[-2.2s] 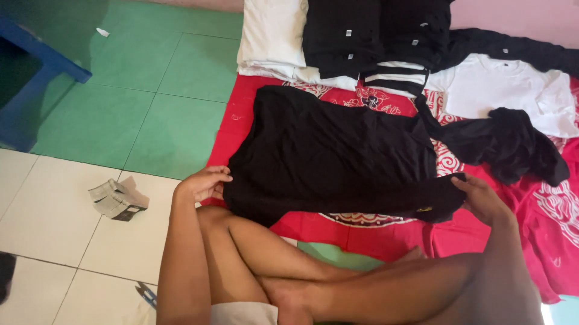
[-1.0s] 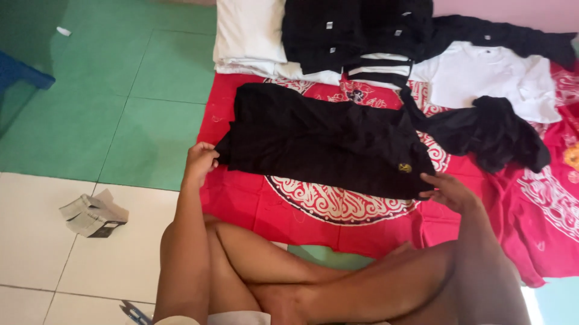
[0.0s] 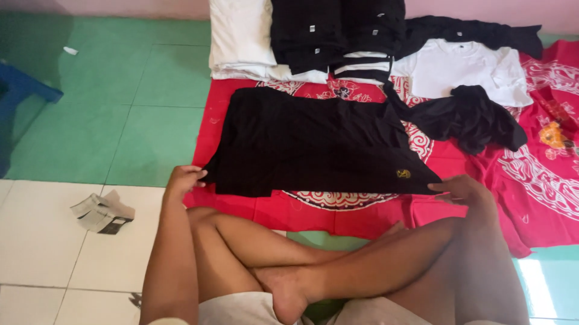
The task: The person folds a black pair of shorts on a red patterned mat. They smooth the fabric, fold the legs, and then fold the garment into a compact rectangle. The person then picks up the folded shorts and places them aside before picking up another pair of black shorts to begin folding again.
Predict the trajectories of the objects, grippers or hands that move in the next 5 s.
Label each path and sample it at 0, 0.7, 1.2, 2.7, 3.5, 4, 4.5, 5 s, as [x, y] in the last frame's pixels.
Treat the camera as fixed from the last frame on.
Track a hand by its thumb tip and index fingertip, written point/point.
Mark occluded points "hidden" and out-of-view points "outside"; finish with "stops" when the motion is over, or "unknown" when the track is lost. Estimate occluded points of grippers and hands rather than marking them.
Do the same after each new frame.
black garment with a small gold emblem: [315, 147] [313, 154] [312, 153] [322, 159] [319, 158] [316, 157] [314, 156] [319, 154]
left hand: [206, 172]/[201, 170] [208, 184]/[205, 182] [208, 187]/[204, 184] [222, 154]/[221, 155] [231, 162]/[225, 153] [216, 196]/[208, 191] [206, 200]/[198, 198] [238, 179]/[234, 171]
right hand: [430, 189]/[437, 187] [428, 205]/[437, 204] [425, 215]/[428, 215] [277, 179]/[279, 180] [273, 188]/[281, 174] [402, 183]/[397, 168] [410, 176]/[417, 171] [361, 190]/[362, 182]

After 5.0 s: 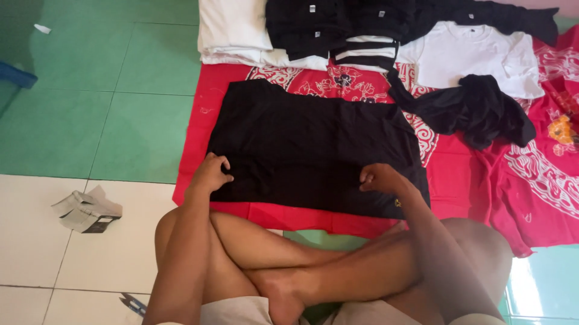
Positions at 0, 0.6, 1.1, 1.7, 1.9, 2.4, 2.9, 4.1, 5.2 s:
black garment with a small gold emblem: [317, 152] [316, 160] [303, 166] [308, 167] [311, 165] [314, 168] [315, 164] [323, 184] [317, 181]
left hand: [231, 178]/[227, 170] [205, 139]/[210, 138] [212, 142]/[215, 142] [209, 129]/[211, 132] [214, 134]/[213, 134] [211, 131]/[208, 130] [226, 99]/[230, 93] [236, 189]/[236, 185] [242, 170]/[245, 164]
right hand: [360, 190]/[361, 181] [377, 181]/[381, 182] [393, 135]/[400, 124] [429, 118]/[426, 113] [423, 103]/[416, 113] [410, 117]/[424, 111] [406, 120]/[414, 113] [431, 188]/[427, 185] [392, 184]/[398, 176]

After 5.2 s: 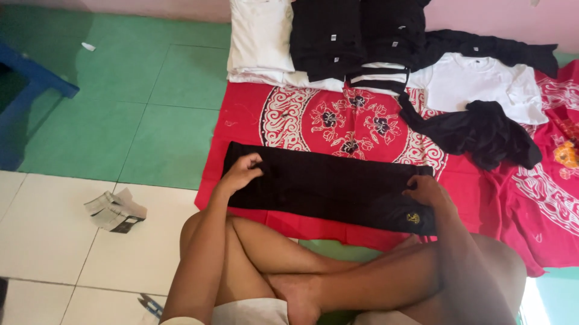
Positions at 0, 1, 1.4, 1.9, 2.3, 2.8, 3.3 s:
left hand: [262, 173]/[265, 167] [244, 173]/[248, 167] [241, 179]/[242, 163] [268, 188]/[254, 154] [268, 193]/[245, 147] [268, 195]/[257, 146] [269, 198]/[259, 153]
right hand: [403, 193]/[408, 186] [282, 179]/[286, 166] [284, 155]/[292, 152] [296, 179]/[302, 157] [393, 185]/[409, 165] [423, 172]/[424, 158] [414, 184]/[421, 170]

